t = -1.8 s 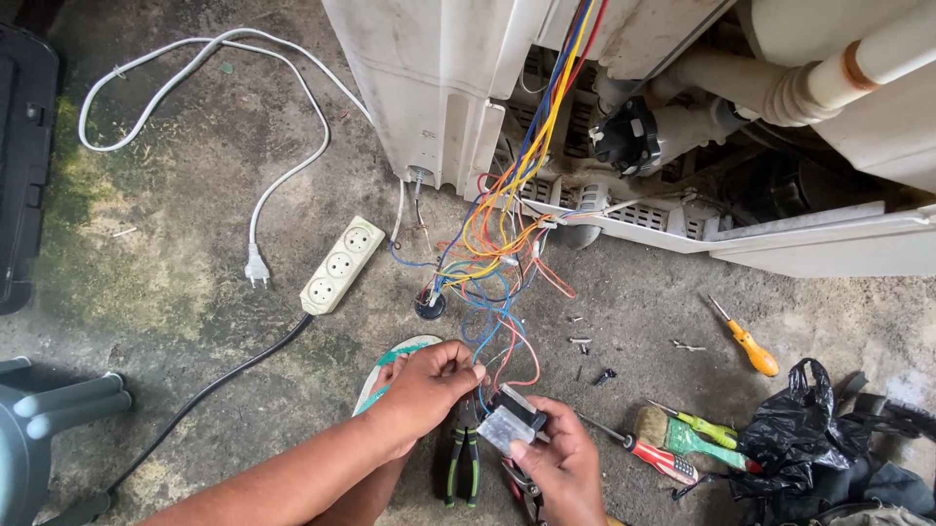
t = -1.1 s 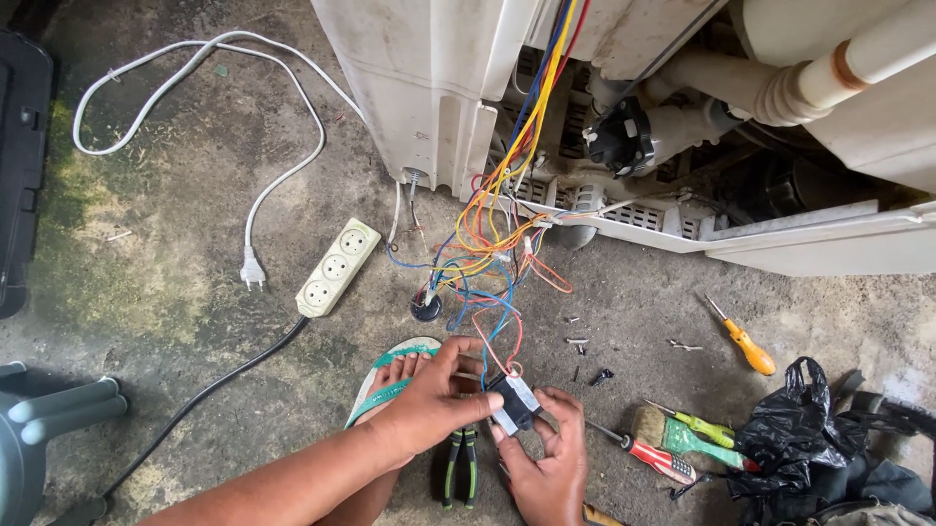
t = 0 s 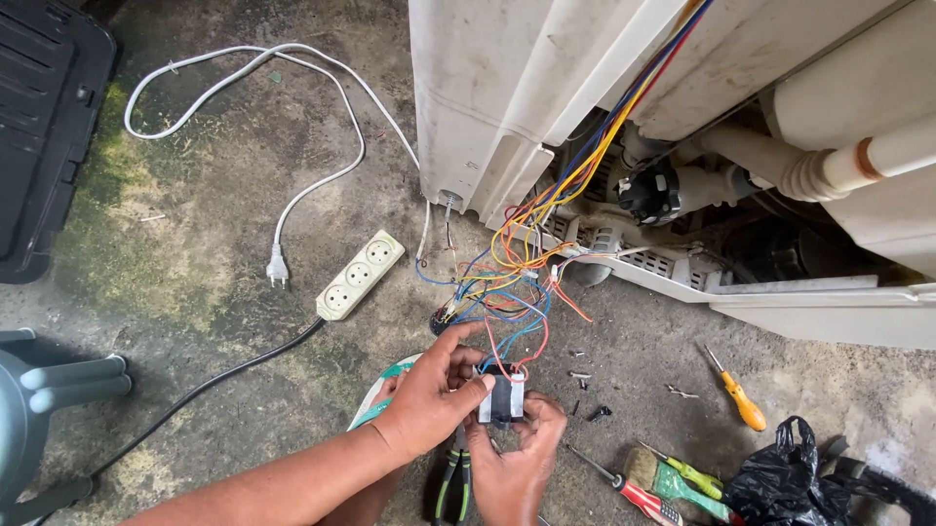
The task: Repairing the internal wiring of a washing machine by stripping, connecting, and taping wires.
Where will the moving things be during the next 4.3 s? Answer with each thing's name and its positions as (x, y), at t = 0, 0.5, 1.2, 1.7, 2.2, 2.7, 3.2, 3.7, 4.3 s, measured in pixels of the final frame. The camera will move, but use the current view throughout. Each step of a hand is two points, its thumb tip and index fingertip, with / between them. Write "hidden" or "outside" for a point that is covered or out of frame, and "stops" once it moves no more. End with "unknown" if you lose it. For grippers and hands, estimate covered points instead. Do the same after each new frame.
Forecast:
left hand: (488, 383)/(487, 329) (484, 384)/(487, 334) (479, 380)/(482, 338) (485, 378)/(479, 340) (495, 401)/(488, 336) (490, 381)/(480, 338) (488, 376)/(480, 339) (490, 375)/(481, 339) (484, 392)/(490, 366)

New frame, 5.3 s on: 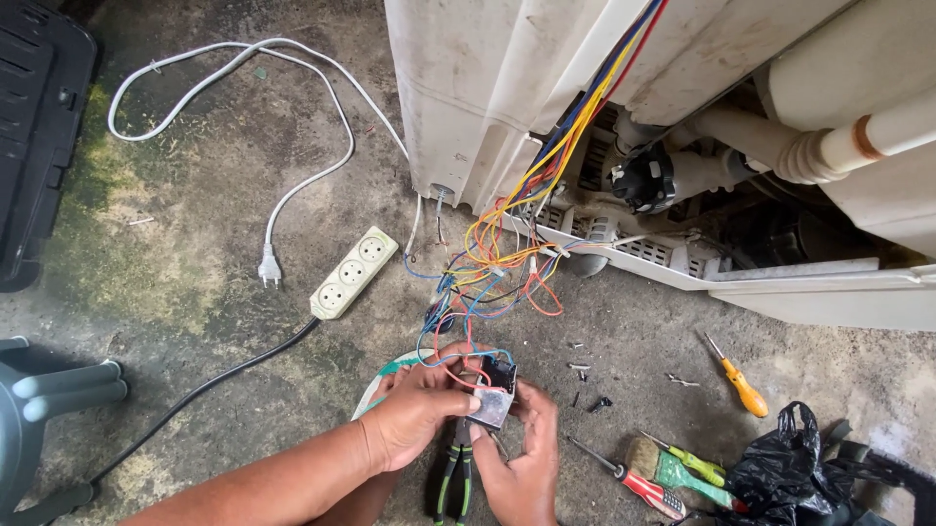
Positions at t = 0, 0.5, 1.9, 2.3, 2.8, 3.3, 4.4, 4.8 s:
black box capacitor with silver label: (493, 394) (493, 391) (491, 421) (506, 423) (513, 436) (504, 422) stops
bundle of multicolored wires: (491, 263) (493, 267) (491, 272) (496, 275) (503, 277) (505, 282) (500, 278) (502, 275)
left hand: (477, 410)/(492, 355) (475, 419)/(496, 361) (481, 438)/(499, 389) (475, 425)/(498, 376) (481, 387)/(486, 398) (461, 397)/(481, 388) (468, 396)/(468, 406) (464, 406)/(476, 411)
right hand: (480, 430)/(518, 388) (480, 420)/(517, 389) (519, 423)/(512, 413) (549, 426)/(535, 421) (565, 420)/(540, 422) (557, 427)/(552, 422) (569, 370)/(576, 355) (593, 389)/(601, 395)

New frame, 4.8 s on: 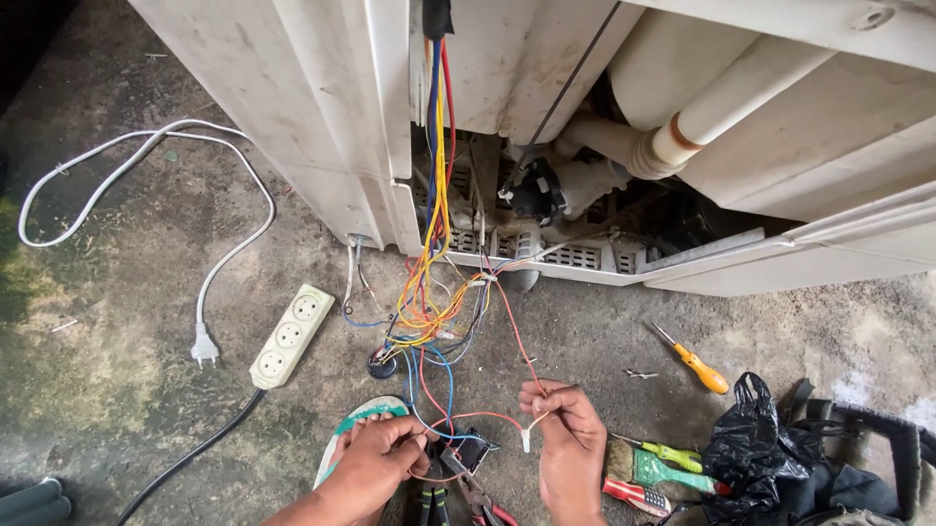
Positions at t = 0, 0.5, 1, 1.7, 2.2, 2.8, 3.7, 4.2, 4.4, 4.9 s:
black box capacitor with silver label: (467, 453) (467, 453) (466, 449) (467, 445) (457, 449) (457, 446) (446, 446) stops
left hand: (419, 448)/(431, 451) (423, 442)/(428, 456) (425, 445)/(436, 441) (429, 450)/(448, 412) (411, 435)/(417, 433) (409, 426)/(409, 428) stops
right hand: (535, 405)/(542, 410) (540, 428)/(543, 414) (531, 437)/(552, 408) (571, 417)/(590, 396) (567, 430)/(565, 417) (593, 441)/(589, 425) (597, 441)/(596, 425) (572, 442)/(577, 429) (551, 446)/(558, 431) (513, 446)/(510, 431)

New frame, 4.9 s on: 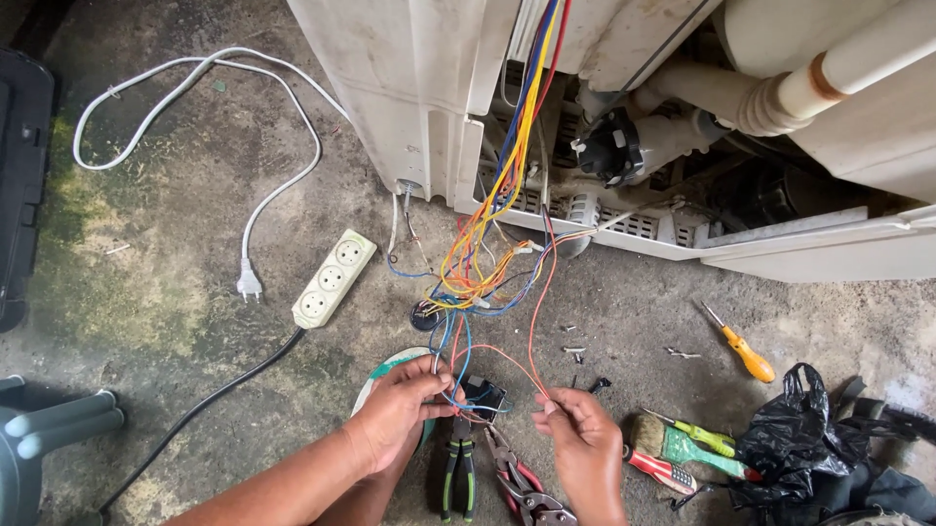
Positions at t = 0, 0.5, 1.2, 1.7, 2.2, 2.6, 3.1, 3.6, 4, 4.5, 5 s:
bundle of multicolored wires: (475, 272) (474, 271) (474, 266) (472, 266) (472, 264) (471, 267) (471, 261) (482, 272) (499, 280) stops
black cylindrical capacitor: (424, 316) (424, 316) (424, 316) (424, 316) (424, 316) (424, 316) (424, 316) (424, 316) (433, 333) stops
left hand: (448, 377)/(452, 383) (445, 379)/(460, 381) (453, 405)/(445, 332) (438, 401)/(433, 334) (434, 413)/(428, 345) (429, 403)/(443, 366) (452, 365)/(461, 358) (468, 380)/(458, 399) (470, 424)/(464, 428) (466, 437)/(451, 439) (473, 396)/(482, 375)
right hand: (548, 408)/(545, 393) (547, 405)/(546, 391) (523, 409)/(522, 390) (516, 408)/(515, 388) (519, 408)/(517, 388) (525, 413)/(522, 390) (518, 412)/(506, 375) (525, 421)/(506, 401) (541, 414)/(528, 399) (487, 393)/(491, 390) (514, 387)/(510, 392)

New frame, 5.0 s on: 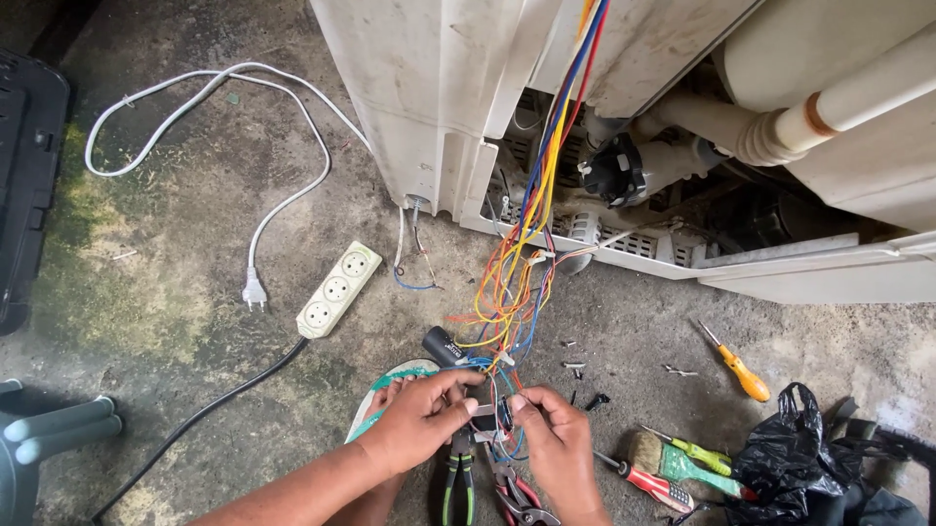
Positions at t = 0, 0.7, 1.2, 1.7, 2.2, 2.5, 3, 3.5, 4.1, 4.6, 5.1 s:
black box capacitor with silver label: (490, 419) (486, 421) (488, 421) (477, 414) (483, 415) (485, 410) (512, 415) (527, 415) (530, 413) (518, 408) (518, 405)
bundle of multicolored wires: (506, 297) (501, 294) (496, 287) (486, 287) (484, 283) (485, 282) (485, 282) (488, 287) stops
black cylindrical capacitor: (443, 348) (461, 364) (464, 361) stops
left hand: (476, 408)/(485, 388) (480, 388)/(477, 369) (460, 350)/(462, 345) (424, 310)/(425, 306) (418, 305)/(421, 306) (420, 312)/(422, 314) (434, 323)/(434, 317) (440, 339)/(449, 332) (411, 428)/(421, 414) (391, 449)/(402, 437) (396, 413)/(414, 398)
right hand: (516, 401)/(512, 405) (499, 411)/(497, 417) (529, 424)/(512, 415) (525, 450)/(533, 407) (478, 428)/(508, 390) (483, 420)/(510, 394) (499, 424)/(534, 405) (505, 435)/(543, 405) (535, 409)/(543, 404) (541, 407)/(545, 401) (529, 415)/(534, 396)

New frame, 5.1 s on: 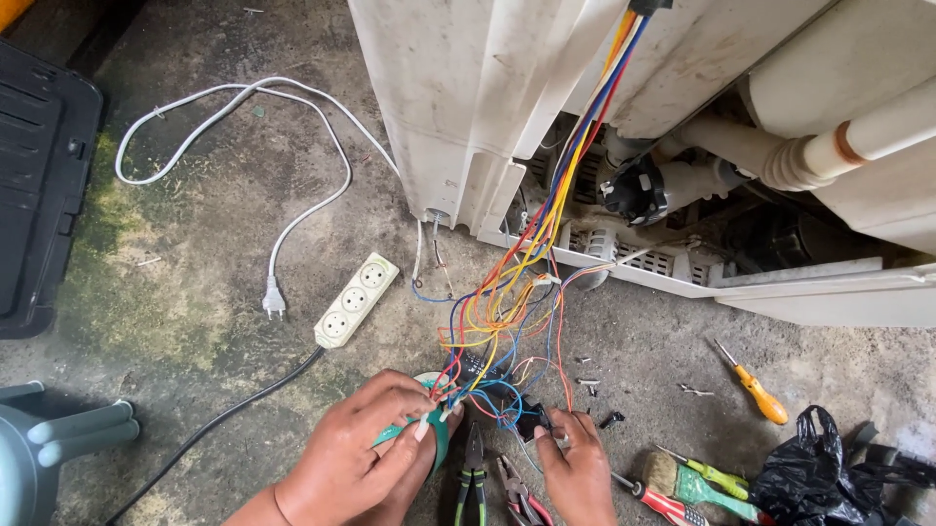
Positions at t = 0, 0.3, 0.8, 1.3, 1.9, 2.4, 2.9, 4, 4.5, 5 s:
black box capacitor with silver label: (532, 422) (529, 422) (529, 422) (529, 422) (529, 422) hidden hidden (522, 428) (536, 484) outside
left hand: (417, 428)/(434, 413) (415, 433)/(431, 416) (393, 460)/(406, 450) (393, 473)/(393, 472) (382, 461)/(395, 446) (426, 478)/(438, 467) (427, 473)/(438, 465) (409, 411)/(421, 397) (425, 401)/(439, 387) (424, 380)/(444, 363)
right hand: (542, 432)/(547, 413) (572, 428)/(574, 411) (609, 435)/(604, 421) (584, 432)/(582, 415) (533, 422)/(529, 404) (465, 406)/(463, 405) (477, 426)/(478, 428) (511, 448)/(527, 406) (527, 502)/(549, 471) outside

